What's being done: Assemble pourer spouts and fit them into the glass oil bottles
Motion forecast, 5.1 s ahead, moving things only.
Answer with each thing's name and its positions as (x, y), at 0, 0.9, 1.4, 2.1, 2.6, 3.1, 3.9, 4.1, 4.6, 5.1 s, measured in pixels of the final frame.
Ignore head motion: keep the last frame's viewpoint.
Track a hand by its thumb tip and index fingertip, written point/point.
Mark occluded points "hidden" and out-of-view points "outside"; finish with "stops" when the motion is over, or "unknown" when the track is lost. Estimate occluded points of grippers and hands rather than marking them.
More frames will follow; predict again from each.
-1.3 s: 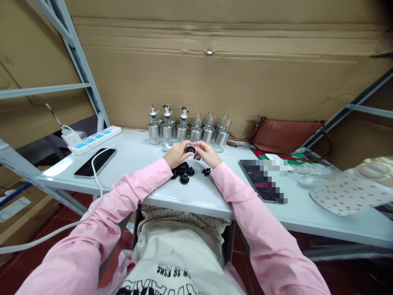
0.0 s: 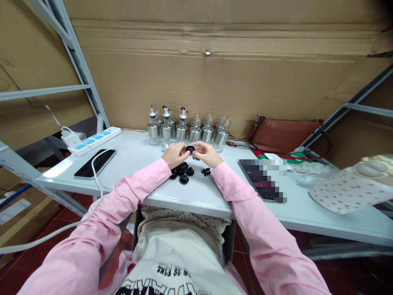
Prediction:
black spout lever: hidden hidden hidden hidden (210, 160) (210, 159) (198, 152) (194, 153) (193, 148) (191, 148)
left hand: (189, 153)/(187, 153) (188, 157)/(184, 158) (188, 158)/(182, 160) (190, 153)/(192, 145) (185, 153)/(191, 149) (183, 156)/(189, 155) (193, 159)/(191, 151) (191, 157)/(190, 151) (192, 153)/(189, 149) (193, 152)/(188, 149)
right hand: (192, 154)/(191, 148) (192, 157)/(191, 151) (194, 158)/(195, 154) (192, 153)/(197, 148) (204, 148)/(202, 147) (214, 160)/(213, 158) (198, 153)/(203, 152) (195, 154)/(199, 152) (195, 151)/(195, 148) (194, 150)/(193, 148)

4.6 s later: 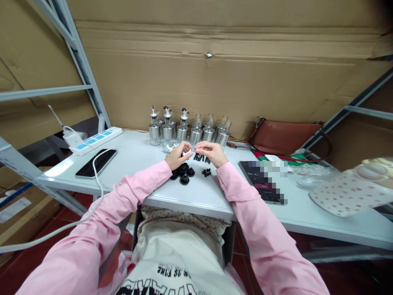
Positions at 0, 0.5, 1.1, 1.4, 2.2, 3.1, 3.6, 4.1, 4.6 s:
left hand: (192, 153)/(189, 150) (193, 153)/(189, 149) (194, 155)/(192, 148) (194, 154)/(191, 150) (192, 151)/(186, 148) (188, 148)/(184, 144) (194, 157)/(192, 149) stops
right hand: (196, 152)/(195, 149) (194, 151)/(193, 149) (193, 151)/(193, 150) (193, 152)/(194, 150) (190, 154)/(194, 147) (194, 153)/(194, 145) (194, 151)/(191, 140) (187, 160)/(191, 141) (187, 160)/(190, 140)

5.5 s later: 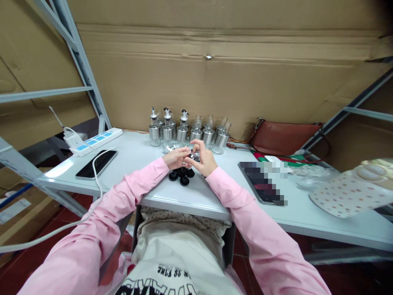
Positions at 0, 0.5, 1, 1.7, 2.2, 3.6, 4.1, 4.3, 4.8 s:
silver pourer spout with black stopper: (195, 156) (199, 153) (203, 130) (198, 127) (225, 126) (210, 152) (209, 154) (209, 154) (208, 158)
glass oil bottle with steel sleeve: (196, 135) (196, 135) (196, 135) (196, 135) (207, 142) (203, 177) stops
left hand: (192, 153)/(187, 154) (193, 151)/(189, 155) (188, 153)/(188, 154) (193, 164)/(193, 158) (193, 181)/(197, 174) (212, 192)/(203, 164) stops
right hand: (186, 159)/(190, 144) (190, 152)/(195, 154) (197, 130)/(200, 127) (193, 127)/(198, 126) (214, 123)/(218, 124) (224, 116)/(220, 129) (195, 130)/(198, 138) (195, 132)/(197, 141) (196, 136)/(197, 145)

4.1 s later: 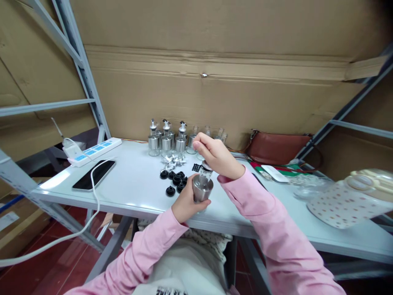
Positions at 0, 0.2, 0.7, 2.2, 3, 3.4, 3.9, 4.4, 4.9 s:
silver pourer spout with black stopper: (207, 166) (207, 165) (207, 170) (197, 128) stops
glass oil bottle with steel sleeve: (201, 188) (202, 188) (203, 190) (193, 146) stops
silver pourer spout: hidden hidden hidden hidden hidden (180, 158) (172, 148) (174, 147) (167, 144)
left hand: (210, 202)/(200, 175) (210, 202)/(200, 175) (210, 202)/(201, 175) (173, 188)/(174, 181) (180, 163)/(184, 160) (178, 161)/(179, 161) (173, 151)/(172, 152) (172, 148)/(173, 149) (167, 146)/(168, 146)
right hand: (194, 142)/(197, 150) (193, 144)/(195, 152) (194, 148)/(195, 156) (194, 137)/(198, 126) (198, 159)/(195, 159) (186, 164)/(183, 157) (183, 163)/(182, 153) (182, 171)/(180, 163) (167, 190)/(169, 170)

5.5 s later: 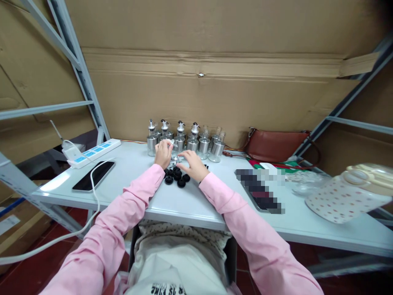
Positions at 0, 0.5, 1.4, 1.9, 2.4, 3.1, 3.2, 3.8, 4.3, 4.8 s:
silver pourer spout: (172, 143) (187, 151) (198, 159) (195, 154) (195, 154) (194, 154) (194, 154) (195, 154) stops
small black spout cap: hidden hidden hidden (208, 184) (206, 181) (211, 177) (211, 177) (204, 159) (202, 152) (202, 152)
left hand: (171, 146)/(171, 147) (186, 156)/(184, 155) (194, 167)/(198, 161) (193, 165)/(196, 159) (193, 165)/(196, 159) (193, 165)/(195, 159) (193, 165)/(195, 159) (194, 166)/(196, 160) stops
right hand: (176, 166)/(177, 157) (193, 157)/(190, 157) (201, 159)/(201, 163) (207, 187)/(209, 186) (208, 185)/(206, 184) (213, 182)/(213, 179) (213, 182)/(213, 179) (205, 162)/(206, 159) (203, 155)/(205, 151) (203, 155)/(204, 149)

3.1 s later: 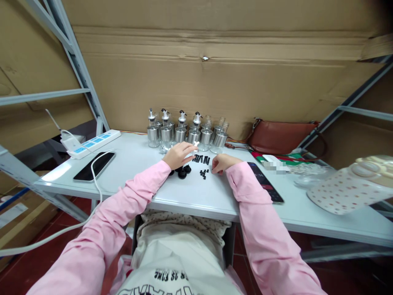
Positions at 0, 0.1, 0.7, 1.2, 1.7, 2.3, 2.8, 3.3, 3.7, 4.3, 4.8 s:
silver pourer spout: (196, 145) (196, 145) (197, 145) (199, 146) (199, 146) (198, 147) (199, 148) (200, 145) (204, 144) (204, 144) (202, 147)
small black spout cap: (212, 168) (212, 169) (206, 150) (204, 143) (203, 143) (202, 145) (202, 146) hidden hidden hidden hidden
round black spout stopper: hidden hidden hidden hidden hidden hidden hidden hidden (186, 167) (186, 159) (187, 155)
left hand: (194, 156)/(197, 150) (194, 156)/(197, 150) (195, 157)/(197, 151) (197, 159)/(199, 152) (196, 158)/(199, 152) (197, 160)/(200, 153) (197, 160)/(201, 153) (191, 154)/(193, 144) (190, 172)/(189, 168) (187, 158)/(185, 161) (189, 149)/(188, 148)
right hand: (214, 173)/(215, 171) (214, 173)/(214, 171) (207, 153)/(207, 150) (205, 146)/(207, 142) (205, 146)/(206, 140) (202, 144)/(196, 149) (202, 145)/(197, 149) (205, 141)/(201, 142) (212, 136)/(207, 139) (211, 138)/(208, 140) (206, 139)/(201, 144)

